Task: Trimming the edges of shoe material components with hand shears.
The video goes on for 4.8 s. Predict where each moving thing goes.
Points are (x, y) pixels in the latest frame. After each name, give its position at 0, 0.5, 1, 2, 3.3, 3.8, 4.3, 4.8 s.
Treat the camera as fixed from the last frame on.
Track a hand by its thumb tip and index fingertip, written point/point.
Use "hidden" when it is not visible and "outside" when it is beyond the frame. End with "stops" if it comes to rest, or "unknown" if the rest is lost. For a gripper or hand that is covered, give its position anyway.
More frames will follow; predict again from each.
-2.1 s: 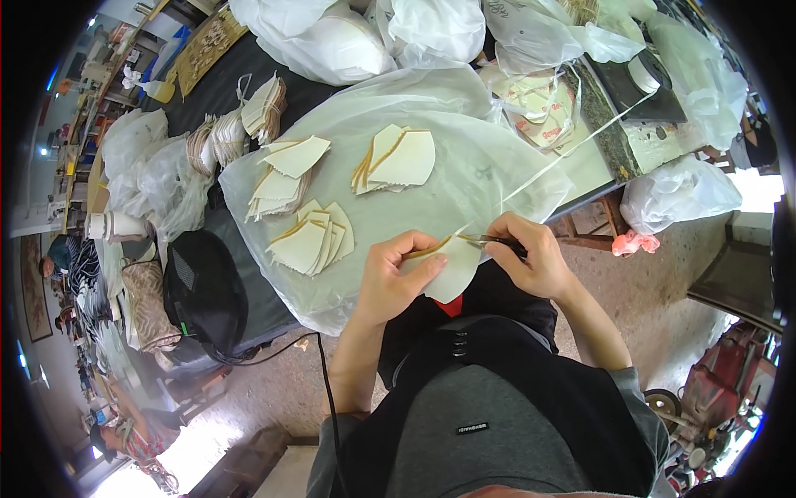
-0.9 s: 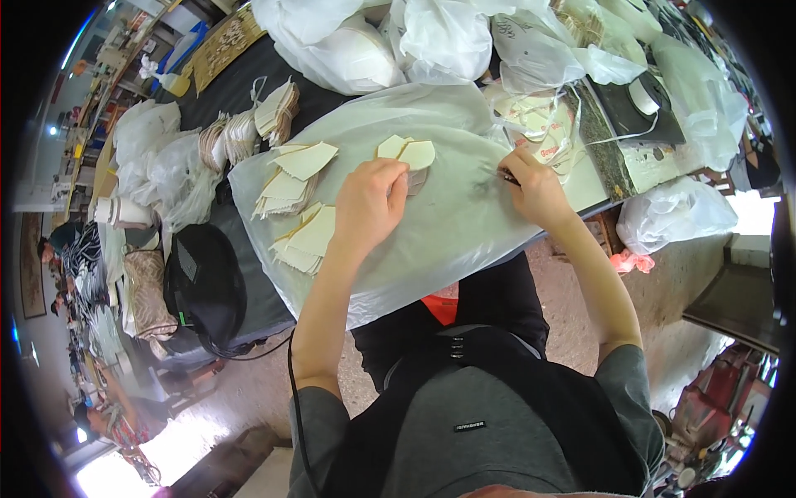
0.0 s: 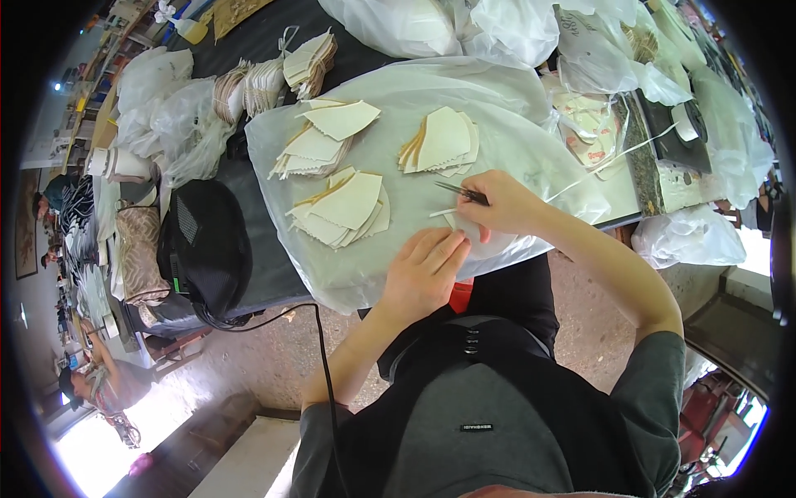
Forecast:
small metal hand shears: (465, 193) (471, 201) (497, 202) (499, 202) (500, 198) (607, 257) (513, 246) (513, 240)
white reinforcing tape strip: (599, 168) (603, 162) (615, 169) (621, 169) (631, 163) (610, 182) (606, 190) (605, 189)
cream fan-shaped shoe piece: (473, 240) (472, 238) (475, 235) (483, 235) (478, 231) (478, 250) (472, 265) (470, 264)
left hand: (448, 264)/(464, 243) (441, 249)/(452, 225) (449, 247)/(456, 212) (466, 248)/(476, 215) (470, 236)/(454, 202) (477, 252)/(472, 239) (473, 261)/(468, 249) (469, 262)/(466, 249)
right hand: (461, 209)/(470, 214) (468, 210)/(476, 216) (494, 211)/(501, 220) (502, 215)/(511, 221) (508, 209)/(514, 210) (598, 248)/(606, 230) (514, 252)/(511, 247) (512, 249)/(510, 244)

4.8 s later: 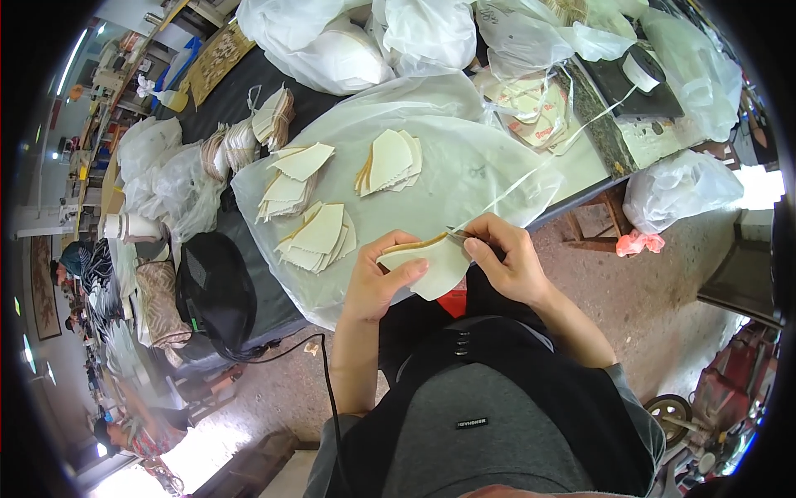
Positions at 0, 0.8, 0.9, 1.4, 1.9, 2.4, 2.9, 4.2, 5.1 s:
small metal hand shears: (468, 235) (524, 159) (521, 158) (483, 174) (400, 205) (404, 205) (431, 195) (442, 193) (439, 187)
white reinforcing tape strip: (547, 162) (569, 106) (568, 106) (585, 125) (531, 138) (523, 137) (537, 127) (551, 117) (563, 131)
cream fan-shaped shoe piece: (432, 265) (308, 233) stops
cream fan-shaped shoe piece: (389, 158) (393, 153) (391, 151) (432, 222) (428, 234) (423, 233) (423, 229) (432, 225) (437, 224)
left hand: (425, 263)/(423, 252) (403, 163)/(383, 146) (401, 160)/(388, 149) (417, 248)/(429, 222) (420, 268)/(420, 242) (413, 254)/(401, 226) (411, 248)/(400, 218) (432, 244)/(433, 210) (438, 239)/(413, 225)
right hand: (466, 243)/(467, 240) (522, 157)/(522, 143) (518, 164)/(521, 153) (461, 193)/(457, 201) (402, 215)/(411, 219) (407, 215)/(416, 218) (430, 202)/(442, 206) (451, 200)/(464, 201) (441, 196)/(446, 188)

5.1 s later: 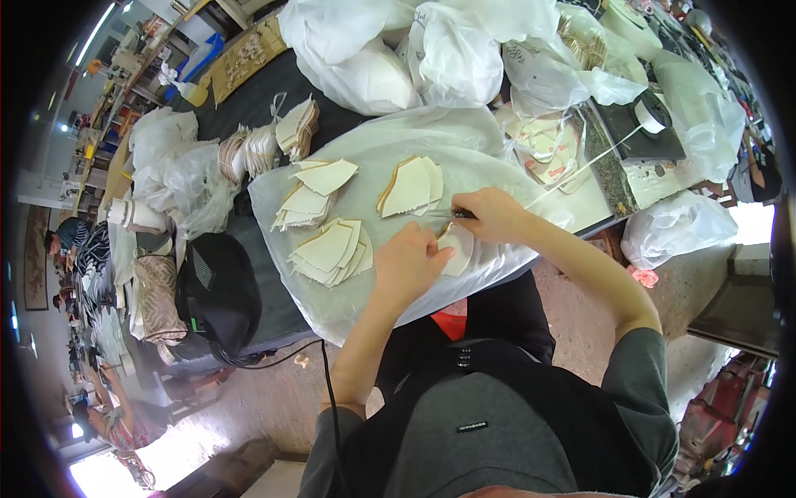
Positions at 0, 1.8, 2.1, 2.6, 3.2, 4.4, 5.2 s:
small metal hand shears: (455, 214) (479, 274) (497, 275) (539, 256) (546, 204) (429, 215) (426, 222)
white reinforcing tape strip: (577, 172) (569, 209) (571, 168) (571, 168) (571, 168) (556, 184) (537, 174)
cream fan-shaped shoe piece: (450, 249) (439, 292) (438, 289) (319, 241) stops
cream fan-shaped shoe piece: (407, 187) (407, 187) (407, 187) (407, 187) (412, 173) (444, 252) (443, 254)
left hand: (449, 263)/(426, 248) (433, 277)/(440, 275) (433, 275)/(439, 274) (297, 245)/(242, 243) (411, 190)/(408, 182) (438, 284)/(430, 258) (436, 270)/(421, 245)
right hand: (457, 223)/(461, 216) (480, 279)/(477, 278) (478, 279)/(479, 278) (521, 258)/(506, 265) (553, 209)/(538, 192) (425, 229)/(427, 229) (430, 229)/(442, 234)

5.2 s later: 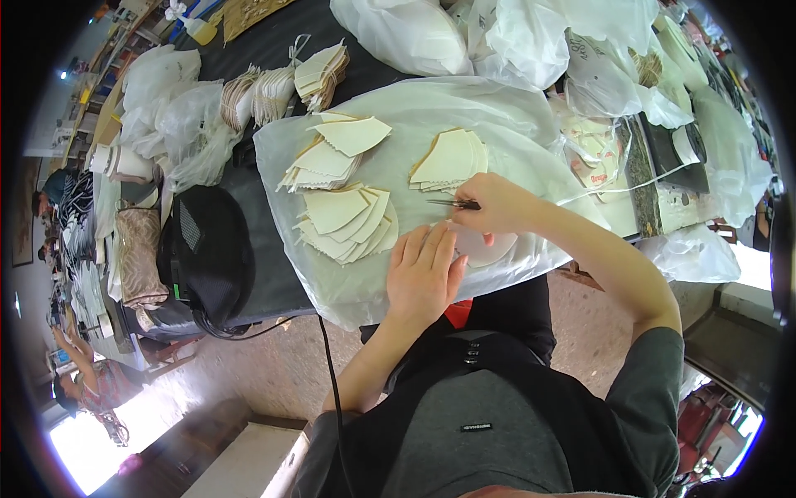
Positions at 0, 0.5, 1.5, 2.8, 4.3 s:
small metal hand shears: (458, 204) (479, 200) (485, 208) (503, 205) (534, 268)
white reinforcing tape strip: (609, 190) (615, 188) (618, 189) (635, 194) (639, 237)
cream fan-shaped shoe piece: (474, 244) (476, 243) (475, 245) (478, 242) (489, 291)
left hand: (462, 259)/(451, 230) (458, 251)/(453, 221) (454, 252)/(462, 228) (471, 254)/(485, 224) (500, 300)/(498, 287)
right hand: (461, 213)/(472, 220) (481, 217)/(493, 225) (489, 223)/(500, 231) (508, 221)/(518, 227) (522, 274)/(529, 262)

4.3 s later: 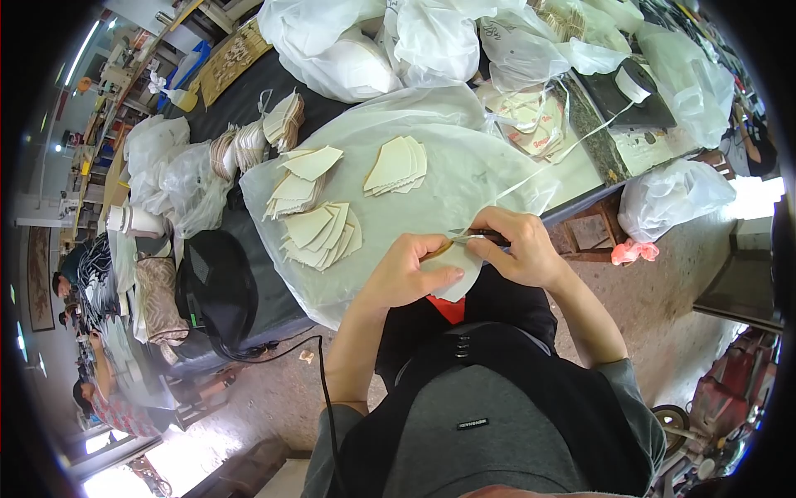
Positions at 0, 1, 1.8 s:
small metal hand shears: (484, 237) (567, 151) (423, 188)
white reinforcing tape strip: (549, 166) (566, 110) (576, 135)
cream fan-shaped shoe piece: (451, 270) (307, 227) (307, 227)
cream fan-shaped shoe piece: (391, 164) (398, 154) (430, 231)
left hand: (458, 274)/(458, 264) (404, 161)/(393, 148) (426, 261)/(420, 243)
right hand: (473, 245)/(478, 233) (555, 148)/(547, 140) (418, 210)/(413, 211)

